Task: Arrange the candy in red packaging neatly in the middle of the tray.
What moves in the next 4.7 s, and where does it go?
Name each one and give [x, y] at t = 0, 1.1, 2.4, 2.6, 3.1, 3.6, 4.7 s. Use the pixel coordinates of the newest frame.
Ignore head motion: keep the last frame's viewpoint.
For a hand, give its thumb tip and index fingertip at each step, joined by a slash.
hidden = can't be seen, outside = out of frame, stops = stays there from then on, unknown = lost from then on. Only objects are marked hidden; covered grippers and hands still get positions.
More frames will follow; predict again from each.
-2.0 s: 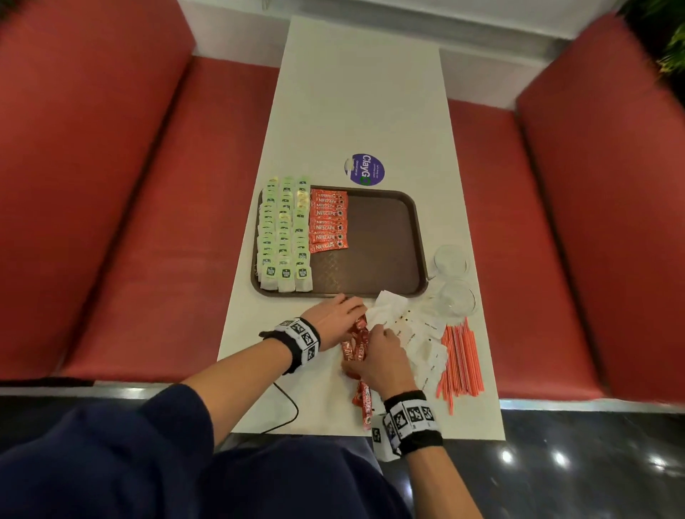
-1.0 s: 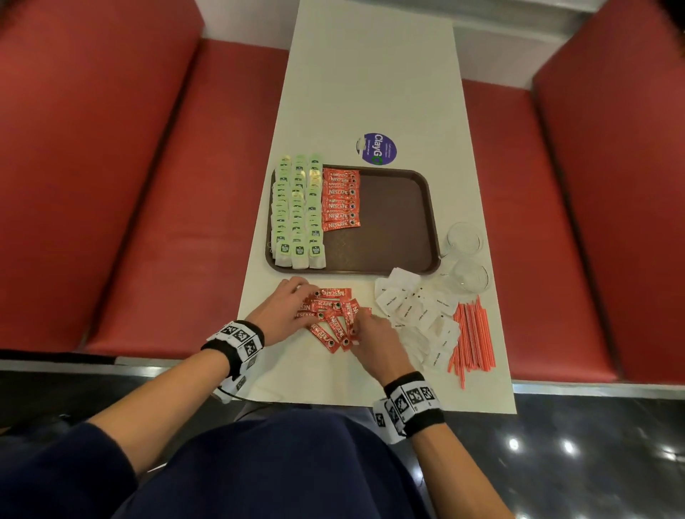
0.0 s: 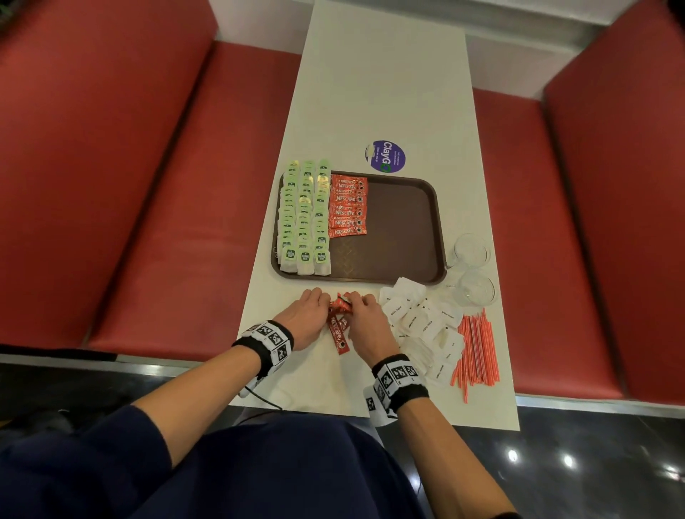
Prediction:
bunch of red Nescafe sachets: [339, 316] [334, 299] [336, 321] [331, 319] [316, 267] [296, 256] [309, 220]
red Nescafe sachet: hidden hidden hidden hidden hidden [326, 246] [347, 229]
left hand: [320, 315]/[325, 304] [338, 276]/[343, 278] [327, 327]/[327, 317] [312, 326]/[314, 313] [338, 259]/[335, 256] [307, 236]/[316, 242] [337, 222]/[334, 216]
right hand: [350, 315]/[349, 303] [331, 312]/[336, 299] [348, 316]/[348, 307] [345, 312]/[350, 306] [328, 279]/[340, 272] [342, 266]/[345, 260] [345, 246]/[351, 226]

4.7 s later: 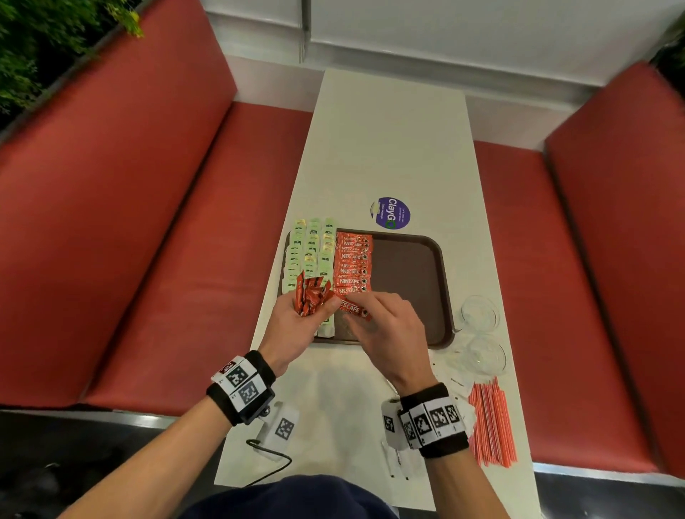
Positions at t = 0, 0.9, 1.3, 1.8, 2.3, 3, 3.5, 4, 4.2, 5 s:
bunch of red Nescafe sachets: [311, 294] [283, 301] [287, 302] [292, 300] [291, 296] [305, 299] [296, 300] [293, 305] [297, 303] [309, 305]
red Nescafe sachet: [349, 306] [349, 290] stops
red Nescafe sachet: hidden hidden hidden hidden [328, 297] [340, 312] [363, 300] [350, 299] [348, 296] hidden
left hand: [339, 296]/[336, 289] [307, 307]/[298, 312] [312, 311]/[302, 313] [307, 302]/[316, 306] [313, 297]/[315, 310] [328, 308]/[323, 288] [318, 303]/[312, 305] [313, 306]/[306, 313] [314, 307]/[310, 314] [327, 317]/[316, 304]
right hand: [347, 319]/[353, 298] [349, 295]/[351, 283] [348, 292]/[352, 281] [337, 276]/[336, 272] [345, 296]/[344, 294] [338, 324]/[341, 301] [363, 305]/[364, 295] [347, 304]/[348, 293] [345, 299]/[345, 292] [336, 289]/[336, 290]

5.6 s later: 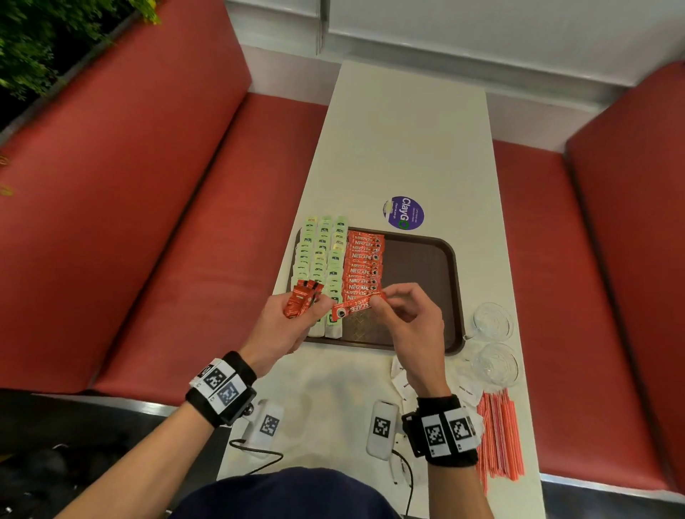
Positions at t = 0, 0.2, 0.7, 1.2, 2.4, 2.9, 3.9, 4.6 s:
bunch of red Nescafe sachets: [302, 299] [310, 307] [319, 301] [302, 288] [294, 311] [303, 311] [303, 305] [313, 293]
red Nescafe sachet: [356, 305] [359, 308] [357, 342] [349, 311] [360, 305] [359, 305] hidden hidden
red Nescafe sachet: hidden hidden hidden hidden hidden hidden [342, 311] [343, 326]
left hand: [326, 297]/[321, 308] [340, 320]/[334, 321] [347, 310]/[342, 312] [327, 293]/[324, 299] [314, 317]/[309, 319] [313, 315]/[322, 313] [321, 311]/[322, 308] [334, 296]/[332, 293]
right hand: [374, 298]/[384, 295] [376, 294]/[379, 294] [348, 307]/[366, 301] [343, 325]/[358, 311] [362, 312]/[368, 302] [361, 303]/[369, 295] [361, 308]/[362, 300] [337, 328]/[361, 310]

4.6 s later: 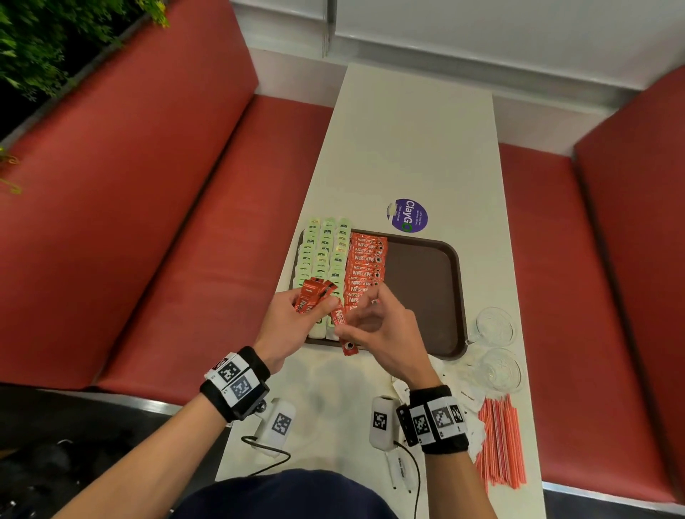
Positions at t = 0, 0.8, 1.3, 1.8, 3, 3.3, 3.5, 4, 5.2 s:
bunch of red Nescafe sachets: [314, 294] [306, 301] [300, 304] [301, 305] [303, 298] [304, 299] [312, 303] [318, 309] [293, 306]
red Nescafe sachet: [344, 329] [373, 312] [361, 316] [356, 310] hidden hidden hidden hidden [357, 309]
red Nescafe sachet: hidden hidden hidden hidden [344, 305] [347, 310] [352, 314] [351, 319] [359, 319]
left hand: [334, 298]/[333, 295] [324, 302]/[324, 305] [315, 308]/[314, 311] [319, 312]/[317, 318] [323, 302]/[320, 292] [334, 310]/[319, 284] [339, 313]/[322, 283] [341, 317]/[329, 292] [313, 313]/[309, 305]
right hand: [337, 330]/[362, 313] [367, 321]/[373, 309] [361, 318]/[365, 308] [358, 311]/[364, 304] [369, 308]/[365, 306] [364, 317]/[374, 309] [359, 321]/[368, 303] [354, 327]/[357, 316] [368, 317]/[369, 314]

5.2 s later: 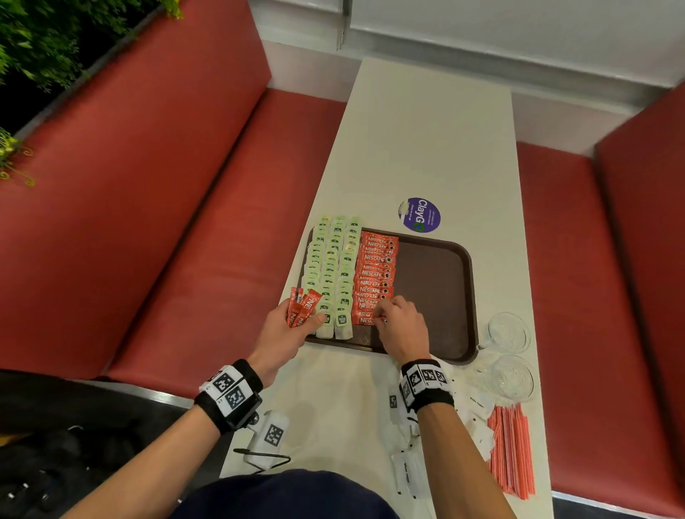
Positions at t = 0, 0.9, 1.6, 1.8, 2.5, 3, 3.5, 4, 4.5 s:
bunch of red Nescafe sachets: [302, 306] [313, 302] [322, 308] [314, 303] [320, 302] [307, 308] stops
red Nescafe sachet: hidden hidden [364, 295] [360, 308] [363, 316] [378, 324] [370, 326] [367, 318] [366, 314]
left hand: [322, 314]/[318, 305] [321, 313]/[324, 305] [337, 311]/[341, 300] [336, 302]/[337, 305] [341, 303]/[343, 300] [327, 312]/[323, 318] [326, 317]/[323, 321] stops
right hand: [376, 318]/[378, 315] [368, 315]/[378, 307] [374, 289]/[375, 295] [363, 297]/[362, 295] [364, 329]/[371, 310] [383, 331]/[384, 320] [373, 328]/[376, 314] [370, 319]/[375, 300] [371, 313]/[378, 291]

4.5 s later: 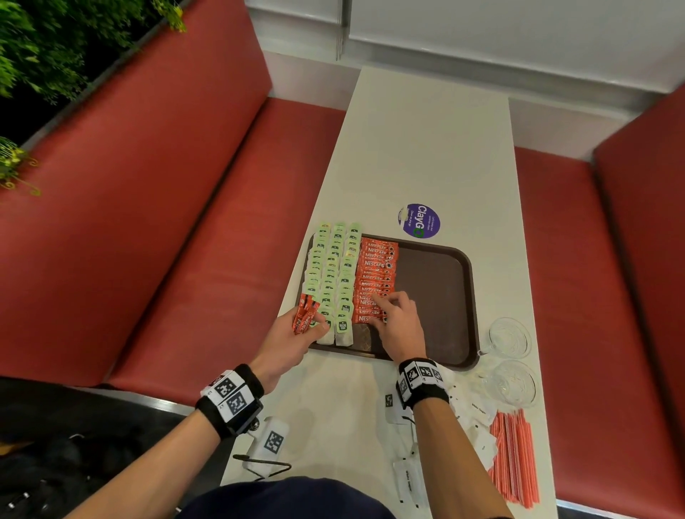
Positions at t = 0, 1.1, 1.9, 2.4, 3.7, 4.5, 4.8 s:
bunch of red Nescafe sachets: [305, 315] [313, 310] [330, 323] [310, 316] [320, 315] [334, 305] [332, 309]
red Nescafe sachet: hidden [350, 320] [364, 332] [371, 327] [369, 329] [369, 329] hidden
red Nescafe sachet: hidden hidden hidden hidden hidden [357, 323] [355, 348]
left hand: [324, 324]/[320, 325] [331, 314]/[335, 312] [347, 335]/[347, 325] [327, 327]/[327, 325] [325, 317]/[339, 324] [333, 307]/[338, 334] [350, 319]/[355, 318]
right hand: [371, 319]/[378, 297] [367, 324]/[369, 320] [363, 337]/[362, 328] [373, 327]/[376, 325] [367, 310]/[370, 309] [369, 295]/[377, 296] [354, 305]/[352, 308]

